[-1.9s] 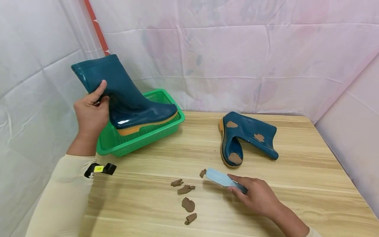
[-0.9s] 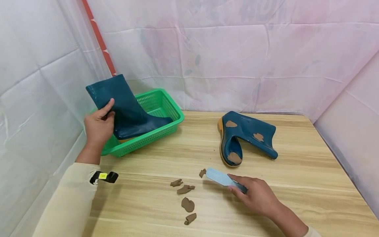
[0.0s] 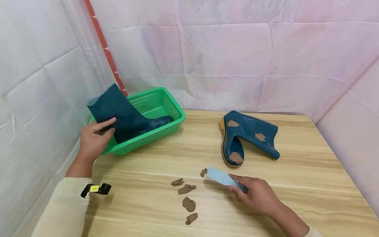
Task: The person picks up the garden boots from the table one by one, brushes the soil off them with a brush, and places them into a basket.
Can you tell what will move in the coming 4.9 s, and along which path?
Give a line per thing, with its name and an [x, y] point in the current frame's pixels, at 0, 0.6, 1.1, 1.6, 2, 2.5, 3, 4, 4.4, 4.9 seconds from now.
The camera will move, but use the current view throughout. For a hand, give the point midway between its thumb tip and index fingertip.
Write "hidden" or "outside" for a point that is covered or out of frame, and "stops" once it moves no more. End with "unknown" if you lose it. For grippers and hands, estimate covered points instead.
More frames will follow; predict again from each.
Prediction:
clean teal rubber boot: [125, 118] [130, 123] [139, 136] stops
muddy teal rubber boot: [245, 130] [245, 130] [245, 130] [245, 130] [245, 130] [245, 130] [248, 129] [243, 123] [242, 122] [232, 121]
light blue brush: [227, 180] [228, 180] [229, 180] [233, 181] [235, 182] [238, 183] stops
left hand: [115, 124] [100, 144] [116, 144] [187, 158] [220, 150] [248, 153] [256, 157] [248, 129] [245, 126] [239, 112]
right hand: [234, 184] [235, 185] [236, 185] [240, 185] [241, 187] [244, 188] stops

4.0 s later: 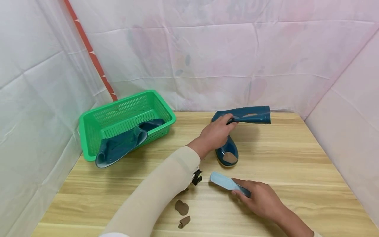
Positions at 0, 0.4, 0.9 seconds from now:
muddy teal rubber boot: [233, 122] [232, 122] [222, 122]
left hand: [238, 129] [235, 126] [228, 112]

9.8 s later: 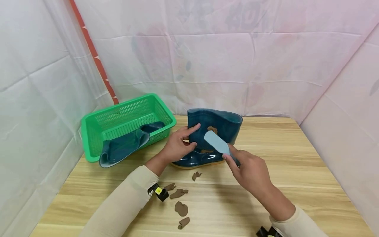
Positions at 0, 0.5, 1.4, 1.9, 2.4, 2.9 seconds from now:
light blue brush: [222, 146] [220, 158] [220, 157] [220, 152] [221, 154] [219, 160]
right hand: [230, 154] [227, 162] [227, 162] [228, 159] [228, 161] [225, 164]

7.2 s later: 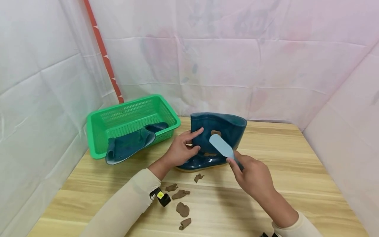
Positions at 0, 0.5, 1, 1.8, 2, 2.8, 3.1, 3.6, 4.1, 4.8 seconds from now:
light blue brush: [226, 151] [231, 146] [231, 145] [224, 150] [228, 146] [223, 149] [223, 148] [226, 145] [232, 144] [226, 152]

